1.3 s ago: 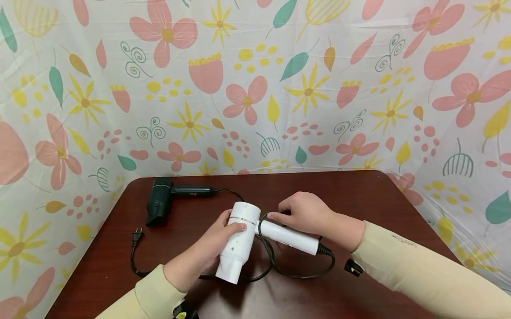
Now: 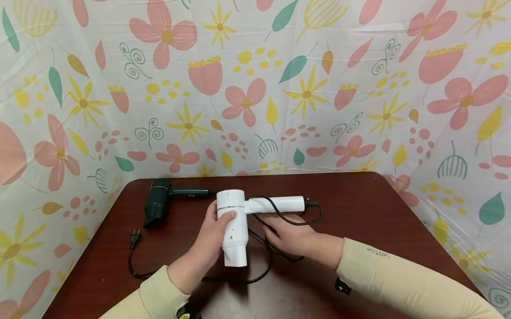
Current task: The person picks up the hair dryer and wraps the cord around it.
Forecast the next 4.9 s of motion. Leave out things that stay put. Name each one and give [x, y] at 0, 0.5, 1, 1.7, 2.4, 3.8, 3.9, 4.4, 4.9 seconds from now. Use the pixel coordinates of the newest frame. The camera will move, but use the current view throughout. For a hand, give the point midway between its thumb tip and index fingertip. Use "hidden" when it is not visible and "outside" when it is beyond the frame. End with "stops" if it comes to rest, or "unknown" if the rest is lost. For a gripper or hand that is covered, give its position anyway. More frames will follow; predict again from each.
white hair dryer with black cord: [236, 221] [232, 218] [226, 215] [221, 215] [218, 216] [227, 234] [228, 235] [231, 231] [228, 216]
left hand: [237, 205] [233, 202] [226, 199] [221, 198] [219, 201] [233, 214] [234, 215] [233, 210] [226, 198]
right hand: [266, 221] [264, 228] [263, 236] [264, 245] [271, 230] [292, 162] [292, 164] [290, 173] [288, 199]

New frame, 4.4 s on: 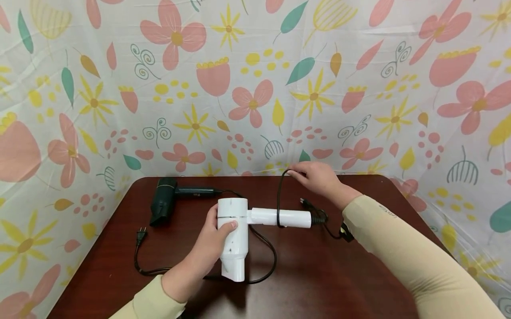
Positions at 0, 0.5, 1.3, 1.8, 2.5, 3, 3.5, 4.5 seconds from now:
white hair dryer with black cord: [236, 231] [233, 217] [229, 208] [229, 211] [237, 223] [240, 234] [236, 238] [235, 223]
left hand: [238, 211] [232, 198] [228, 192] [230, 194] [240, 205] [246, 213] [243, 217] [234, 205]
right hand: [296, 175] [293, 201] [288, 232] [287, 220] [289, 200] [295, 187] [302, 174] [292, 200]

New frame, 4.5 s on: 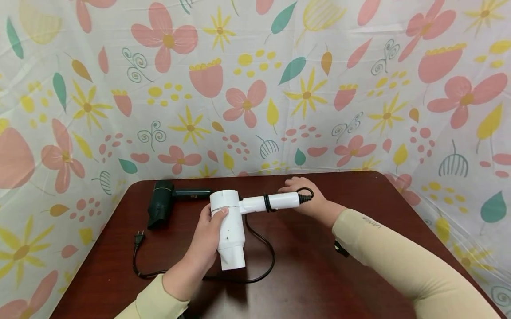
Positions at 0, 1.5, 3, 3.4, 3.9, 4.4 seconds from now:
white hair dryer with black cord: [232, 222] [228, 217] [235, 238] [234, 237] [236, 238] [237, 220]
left hand: [230, 205] [227, 200] [242, 216] [241, 216] [241, 216] [236, 203]
right hand: [288, 198] [283, 219] [295, 187] [295, 182] [288, 191] [281, 214]

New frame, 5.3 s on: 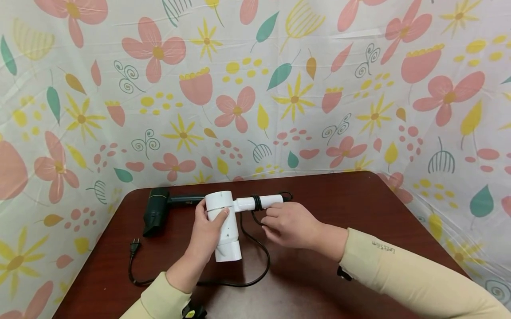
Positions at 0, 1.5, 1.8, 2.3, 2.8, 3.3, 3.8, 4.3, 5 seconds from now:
white hair dryer with black cord: [227, 220] [229, 243] [229, 244] [232, 240] [234, 223] [230, 221] [231, 229] [235, 238] [233, 242]
left hand: [226, 202] [236, 221] [236, 221] [236, 217] [233, 204] [229, 203] [232, 210] [241, 217] [240, 220]
right hand: [272, 226] [286, 181] [284, 185] [281, 198] [274, 223] [278, 242] [280, 235] [280, 221] [281, 206]

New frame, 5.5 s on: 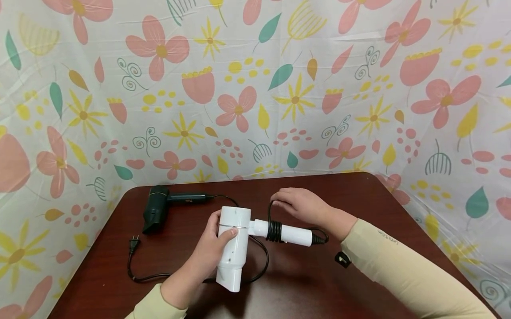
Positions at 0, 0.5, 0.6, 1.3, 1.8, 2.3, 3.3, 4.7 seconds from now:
white hair dryer with black cord: [236, 240] [238, 227] [238, 224] [239, 227] [241, 233] [240, 229] [240, 232] [243, 233]
left hand: [242, 219] [237, 208] [236, 207] [240, 208] [245, 211] [239, 210] [241, 212] [250, 209]

